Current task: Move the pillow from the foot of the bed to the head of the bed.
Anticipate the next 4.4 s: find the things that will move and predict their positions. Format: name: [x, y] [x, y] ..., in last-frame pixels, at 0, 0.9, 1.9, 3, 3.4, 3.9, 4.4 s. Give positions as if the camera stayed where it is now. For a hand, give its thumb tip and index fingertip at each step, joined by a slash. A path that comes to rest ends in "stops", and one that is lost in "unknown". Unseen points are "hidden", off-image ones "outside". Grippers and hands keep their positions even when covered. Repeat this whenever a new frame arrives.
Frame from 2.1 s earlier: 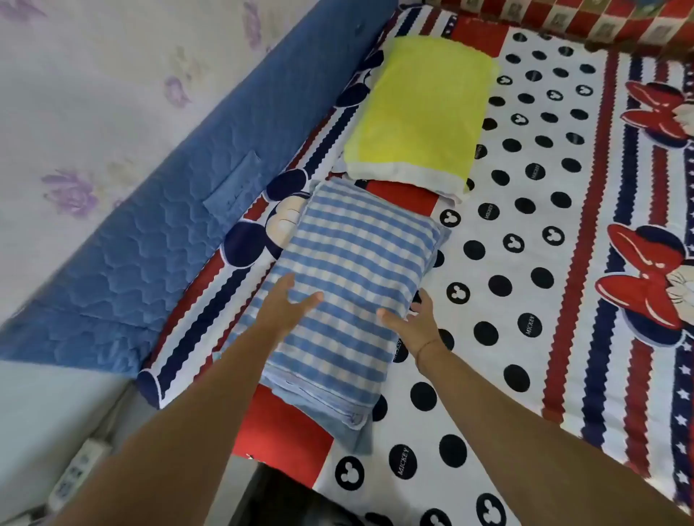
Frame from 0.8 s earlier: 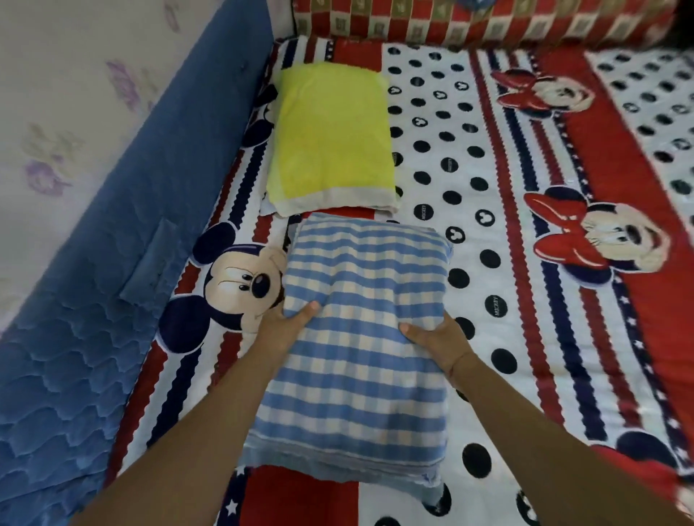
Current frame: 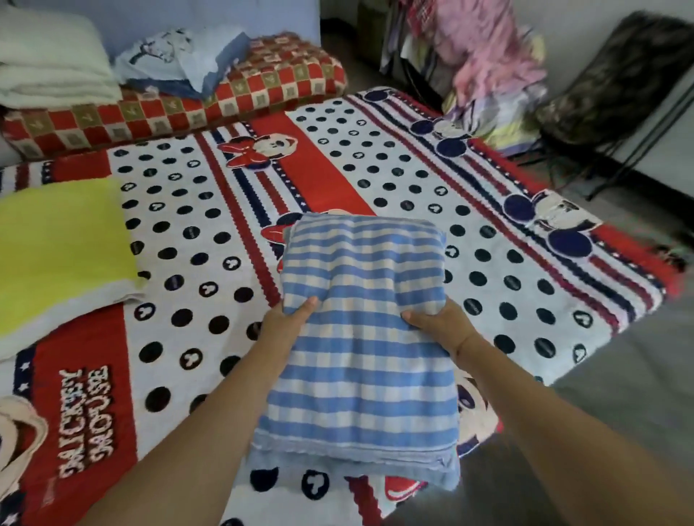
blue and white checked pillow: [363, 336] [584, 244] [589, 199] [562, 214] [565, 220] [568, 214] [568, 214]
left hand: [319, 292]/[308, 294] [542, 208]/[527, 214] [545, 189]/[525, 199] [556, 234]/[542, 250] [563, 248]/[540, 267] [520, 228]/[497, 242] [473, 247]/[441, 261]
right hand: [398, 312]/[411, 294] [615, 222]/[616, 220] [599, 179]/[596, 170] [592, 227]/[581, 227] [599, 235]/[593, 228] [562, 202]/[557, 187] [509, 214]/[501, 194]

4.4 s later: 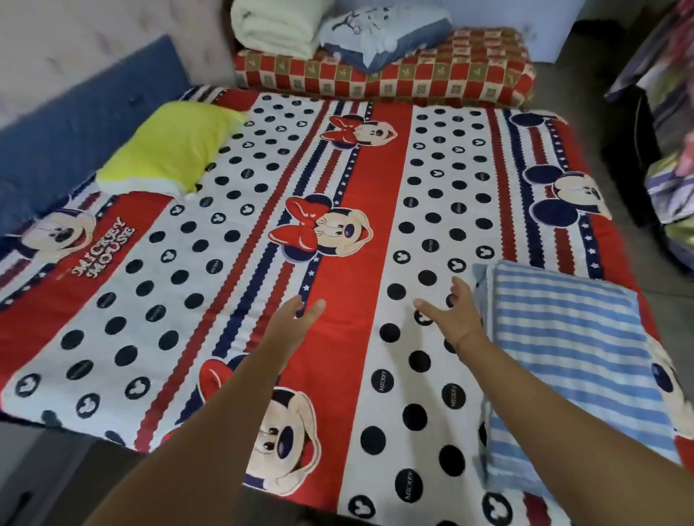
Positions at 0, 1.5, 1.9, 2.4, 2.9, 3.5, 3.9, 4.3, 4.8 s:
yellow pillow: [173, 146] [173, 146] [173, 146] [173, 146] [173, 146] [179, 156] [176, 158] [157, 182] [132, 224]
left hand: [322, 299]/[305, 295] outside outside/[6, 197] [32, 159]/[42, 165] [81, 158]/[85, 166] [121, 161]/[115, 170] [121, 168]/[121, 174] [92, 195]/[95, 208] [50, 250]/[58, 258]
right hand: [415, 299]/[452, 276] [76, 223]/[133, 209] [74, 184]/[123, 175] [89, 154]/[132, 152] [125, 154]/[161, 155] [165, 165]/[195, 174] [165, 168]/[184, 176] [141, 196]/[164, 204] [111, 256]/[137, 262]

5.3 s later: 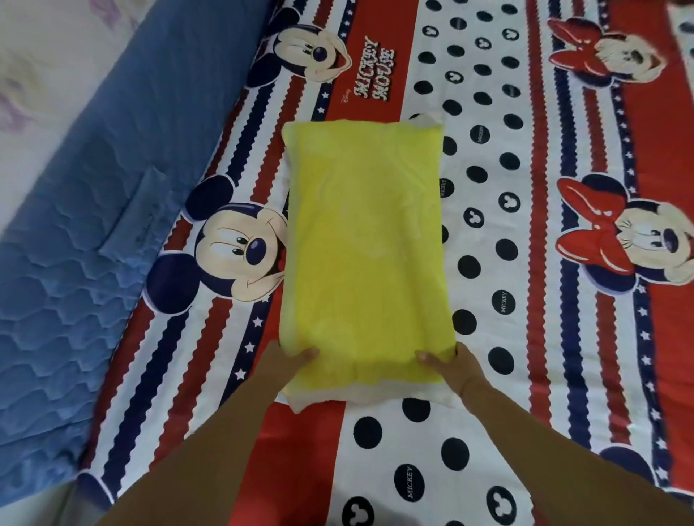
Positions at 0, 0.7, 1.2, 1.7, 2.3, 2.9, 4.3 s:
yellow pillow: [367, 260] [367, 252] [373, 253] [443, 322] outside outside outside
left hand: [320, 348]/[284, 343] [327, 217]/[295, 222] [331, 223]/[320, 223] [384, 268]/[371, 257] [689, 383]/[638, 345] outside outside
right hand: [417, 351]/[439, 347] [401, 219]/[429, 224] [412, 224]/[422, 225] [511, 296]/[513, 293] outside outside outside

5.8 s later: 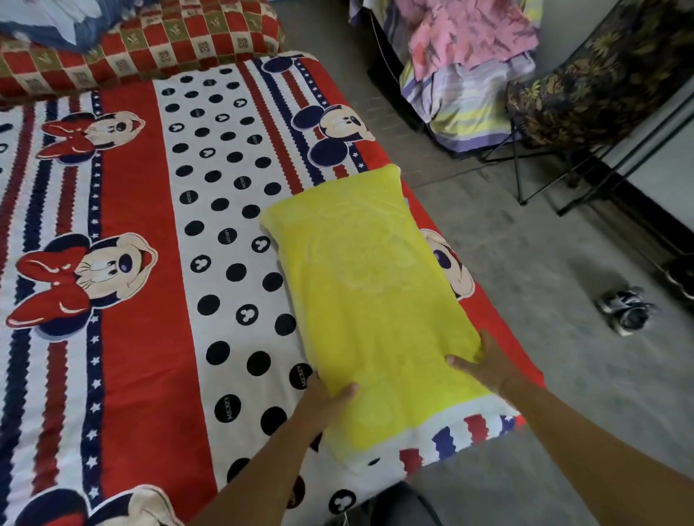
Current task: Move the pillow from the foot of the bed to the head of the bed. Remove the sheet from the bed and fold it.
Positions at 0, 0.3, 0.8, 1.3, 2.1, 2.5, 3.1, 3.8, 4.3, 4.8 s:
yellow pillow: [374, 309] [369, 316] [317, 337] stops
Mickey Mouse bed sheet: [141, 282] [141, 282] [141, 282] [141, 282] [141, 282] [141, 282] [141, 282] [141, 282] outside outside
left hand: [360, 379]/[319, 366] [347, 371]/[310, 356] [201, 373]/[170, 375] outside unknown
right hand: [445, 359]/[474, 332] [419, 354]/[463, 313] [310, 325]/[335, 281] [77, 434]/[113, 355] outside outside outside outside outside outside

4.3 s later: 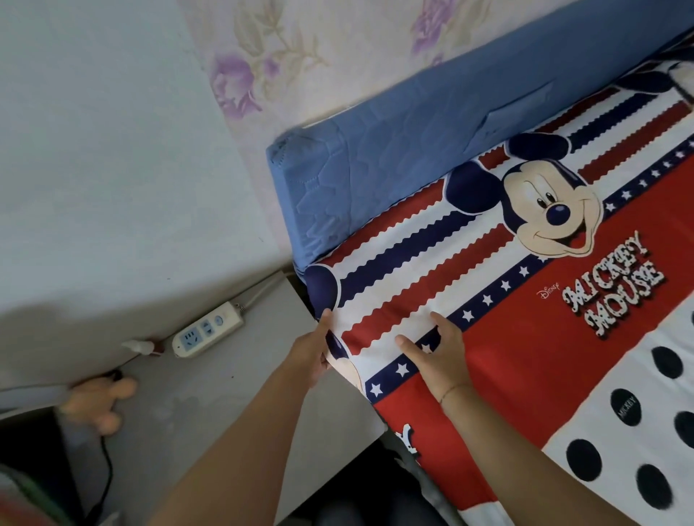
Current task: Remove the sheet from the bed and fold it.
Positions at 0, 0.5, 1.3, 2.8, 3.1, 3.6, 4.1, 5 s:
Mickey Mouse bed sheet: [542, 293] [578, 322] [660, 400] outside outside outside outside outside
left hand: [333, 311]/[342, 329] [322, 327]/[321, 336] [405, 407]/[396, 410] outside outside outside outside outside
right hand: [397, 334]/[427, 309] [352, 386]/[364, 396] [416, 447]/[416, 446] outside outside outside outside unknown

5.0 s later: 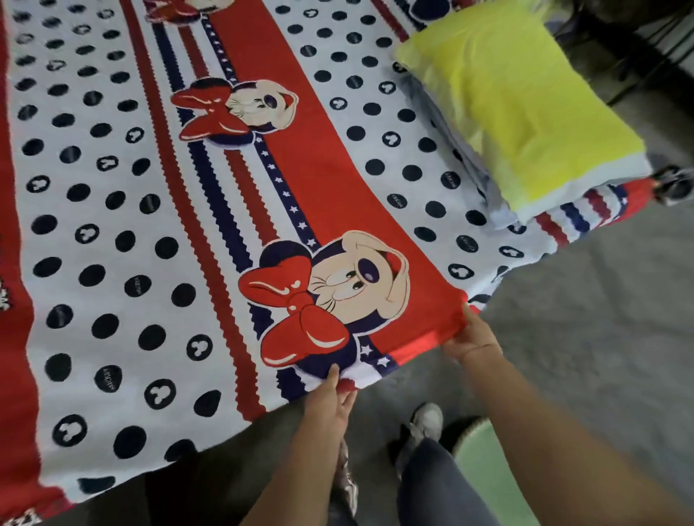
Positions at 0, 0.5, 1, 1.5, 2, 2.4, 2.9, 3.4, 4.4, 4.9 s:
Mickey Mouse bed sheet: [249, 206] [329, 176] [343, 146] [393, 113] [476, 130] [481, 143] [510, 131] [574, 130] [605, 111] [625, 102]
left hand: [340, 365]/[345, 369] [470, 309]/[467, 314] [474, 295]/[476, 308] [523, 273]/[528, 276] [591, 226]/[594, 236] [612, 241]/[603, 243] [675, 199]/[654, 215] [662, 211]/[649, 214] outside/[692, 167] outside
right hand: [448, 298]/[446, 299] [486, 310]/[486, 314] [531, 267]/[526, 265] [595, 222]/[566, 232] [625, 227]/[635, 228] [657, 191]/[636, 205] [671, 205]/[661, 211] [673, 170]/[672, 176] [682, 156]/[683, 160] [650, 123]/[641, 135]

